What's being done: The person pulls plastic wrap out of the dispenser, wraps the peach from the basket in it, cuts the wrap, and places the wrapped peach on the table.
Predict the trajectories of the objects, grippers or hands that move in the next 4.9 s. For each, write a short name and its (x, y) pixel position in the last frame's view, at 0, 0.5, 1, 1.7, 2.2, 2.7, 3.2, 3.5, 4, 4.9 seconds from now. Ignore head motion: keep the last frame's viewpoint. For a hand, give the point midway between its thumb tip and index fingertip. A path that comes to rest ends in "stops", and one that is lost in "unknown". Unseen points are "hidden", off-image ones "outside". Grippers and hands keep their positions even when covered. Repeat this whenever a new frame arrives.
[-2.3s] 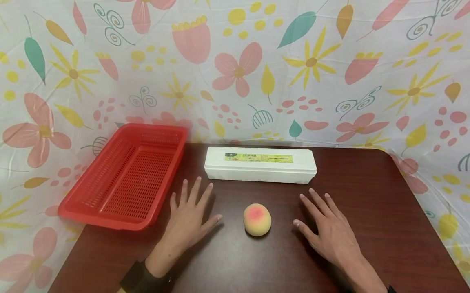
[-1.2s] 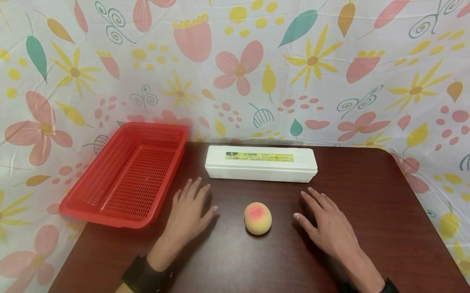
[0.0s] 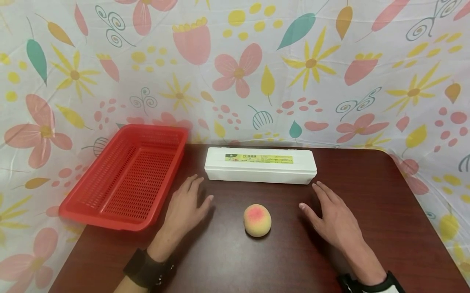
left hand: (213, 189) (214, 184) (214, 180) (215, 175) (215, 170) (217, 167) (218, 160) (221, 159) stops
right hand: (314, 194) (317, 191) (319, 188) (321, 180) (321, 177) (322, 172) (321, 167) (318, 164) (315, 160) (314, 161)

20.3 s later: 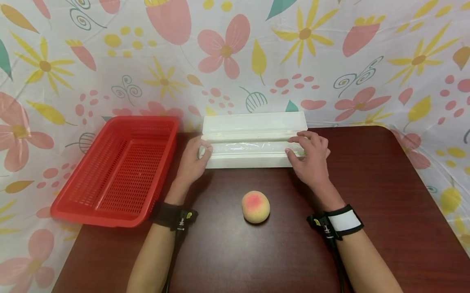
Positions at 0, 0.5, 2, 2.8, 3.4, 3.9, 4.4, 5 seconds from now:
peach: (256, 207) (256, 207) (256, 207) (256, 207) (257, 206) (269, 200) (287, 192) (305, 188)
right hand: (295, 146) (285, 151) (261, 193) (259, 209) (261, 209) (277, 203) (293, 195) (310, 189)

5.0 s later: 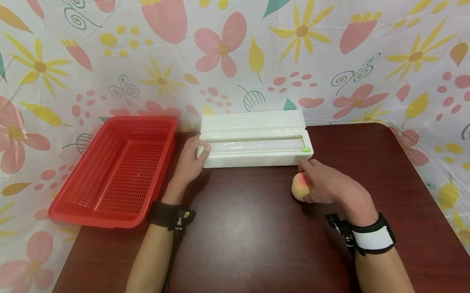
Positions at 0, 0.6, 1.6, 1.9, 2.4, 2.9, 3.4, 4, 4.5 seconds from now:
peach: (304, 186) (317, 181) hidden hidden hidden (319, 180) stops
right hand: (309, 187) (323, 180) (296, 157) (295, 156) (298, 154) (302, 154) stops

